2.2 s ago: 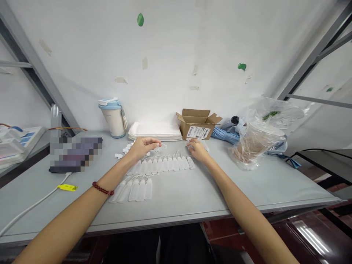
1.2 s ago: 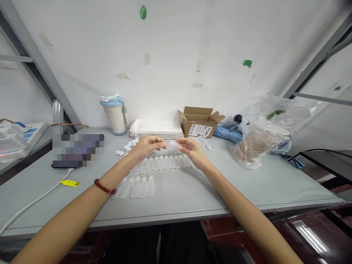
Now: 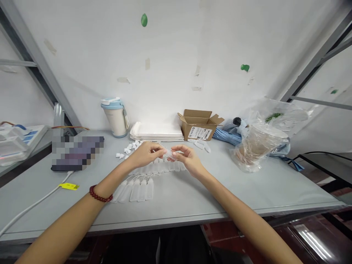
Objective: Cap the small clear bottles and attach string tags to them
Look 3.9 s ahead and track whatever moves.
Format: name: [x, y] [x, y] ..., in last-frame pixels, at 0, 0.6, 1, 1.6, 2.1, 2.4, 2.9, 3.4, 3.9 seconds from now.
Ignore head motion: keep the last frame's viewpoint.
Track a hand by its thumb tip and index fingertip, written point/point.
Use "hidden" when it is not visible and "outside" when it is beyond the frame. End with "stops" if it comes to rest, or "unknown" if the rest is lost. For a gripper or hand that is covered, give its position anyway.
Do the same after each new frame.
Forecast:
small clear bottle: [169, 154] [170, 155] [170, 154] [161, 189] [157, 189] stops
left hand: [167, 152]/[166, 158] [168, 151]/[165, 159] [171, 157]/[172, 153] [157, 197]/[167, 185] [152, 195]/[159, 189] [151, 197]/[159, 188] [156, 146]/[160, 148] [154, 150]/[160, 152] [152, 144]/[160, 146]
right hand: [172, 154]/[172, 151] [168, 157]/[166, 151] [171, 151]/[169, 152] [164, 186]/[170, 190] [162, 192]/[166, 193] [164, 194]/[172, 195] [199, 143]/[197, 143] [197, 147]/[195, 143] [201, 148]/[198, 147]

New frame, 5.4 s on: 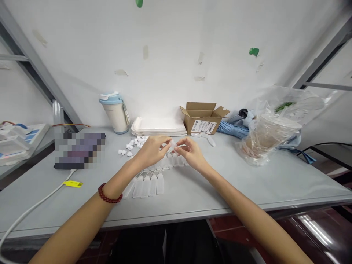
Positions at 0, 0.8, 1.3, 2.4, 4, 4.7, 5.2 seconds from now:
small clear bottle: [173, 147] [175, 147] [176, 147] [168, 188] [167, 185] stops
small clear bottle: hidden hidden hidden hidden [195, 136] [177, 140] [173, 141]
left hand: [170, 144]/[175, 144] [169, 146]/[179, 142] [177, 152]/[180, 141] [166, 197]/[171, 184] unknown
right hand: [175, 147]/[180, 145] [175, 146]/[174, 139] [176, 144]/[176, 141] [175, 192]/[180, 192] [199, 140]/[195, 140] [182, 146]/[179, 147] [180, 146]/[177, 148]

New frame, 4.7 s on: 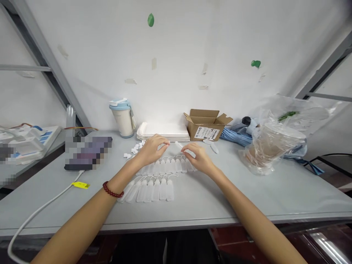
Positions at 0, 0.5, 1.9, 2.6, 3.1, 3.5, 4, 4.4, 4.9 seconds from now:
small clear bottle: [180, 146] [177, 147] [176, 152] [178, 152] [183, 151] [181, 159] [177, 184] [177, 190] [176, 190]
left hand: [168, 145]/[171, 147] [169, 145]/[174, 146] [175, 148]/[174, 145] [180, 150]/[176, 143] [181, 154]/[182, 146] [183, 165]/[186, 154] [180, 193]/[183, 177] [179, 201]/[181, 184] [178, 202]/[180, 184]
right hand: [185, 152]/[181, 153] [183, 153]/[180, 154] [179, 155]/[174, 147] [177, 158]/[174, 148] [181, 149]/[181, 149] [179, 152]/[179, 155] [181, 181]/[184, 185] [183, 187]/[185, 192] [184, 189]/[185, 192]

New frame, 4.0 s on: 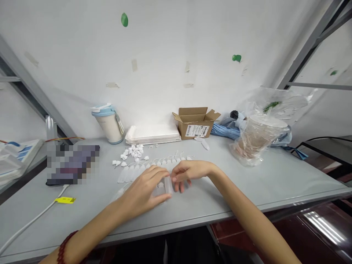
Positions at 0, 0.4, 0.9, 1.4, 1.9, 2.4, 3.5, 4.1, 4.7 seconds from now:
small clear bottle: [205, 144] [205, 144] [205, 144] [203, 142] [201, 140] [200, 142] [175, 147] [171, 150] [170, 151]
left hand: [170, 194]/[173, 178] [171, 203]/[172, 186] [170, 204]/[172, 186] [151, 150]/[153, 149] [151, 147]/[153, 149] [148, 144]/[150, 145] [168, 152]/[165, 154] [167, 150]/[165, 152] [165, 150]/[168, 147]
right hand: [171, 182]/[175, 186] [174, 189]/[177, 192] [176, 190]/[177, 193] [194, 141]/[191, 142] [203, 144]/[203, 137] [201, 146]/[199, 141] [176, 147]/[176, 144] [175, 147]/[180, 147] [168, 154]/[173, 147]

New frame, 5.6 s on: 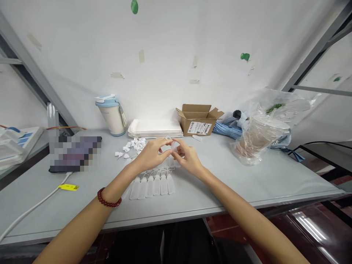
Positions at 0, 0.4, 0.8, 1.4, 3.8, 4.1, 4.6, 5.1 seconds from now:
small clear bottle: [174, 147] [175, 148] [176, 152] [177, 170] [178, 184] stops
small clear bottle: [197, 138] [197, 138] [197, 138] [197, 138] [190, 141] [172, 144] [170, 145] [174, 147]
left hand: [172, 150]/[176, 143] [172, 149]/[177, 145] [178, 158]/[180, 145] [180, 177]/[178, 166] [156, 145]/[159, 147] [163, 145]/[167, 142] [166, 148]/[172, 141] [168, 157]/[177, 143]
right hand: [171, 151]/[170, 140] [173, 148]/[173, 142] [175, 147]/[174, 147] [177, 168]/[183, 174] [190, 142]/[186, 140] [173, 145]/[176, 143] [168, 147]/[170, 143] [175, 151]/[171, 143]

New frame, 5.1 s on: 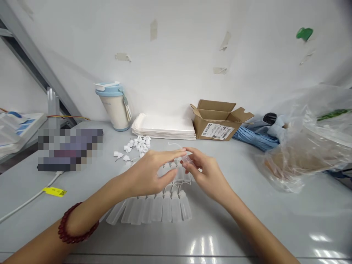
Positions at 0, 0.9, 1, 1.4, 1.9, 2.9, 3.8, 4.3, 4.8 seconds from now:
small clear bottle: [186, 159] [197, 154] [195, 154] [190, 152] [176, 157] [179, 164] [182, 163] [180, 163] [173, 158]
small white cap: hidden hidden hidden [155, 147] [169, 154] [172, 162] [176, 161] [175, 161] [168, 154]
left hand: [175, 171]/[190, 153] [154, 154]/[156, 154] [153, 154]/[154, 155] [158, 149]/[158, 150] [173, 152]/[174, 156] [176, 162]/[174, 173] [178, 160]/[179, 167] [178, 162]/[179, 169] [175, 152]/[173, 159]
right hand: [185, 163]/[181, 150] [195, 156]/[192, 151] [194, 157]/[191, 152] [189, 156]/[187, 148] [178, 159]/[173, 152] [178, 157]/[178, 160] [181, 153]/[181, 156] [180, 154]/[180, 157] [180, 158]/[177, 151]

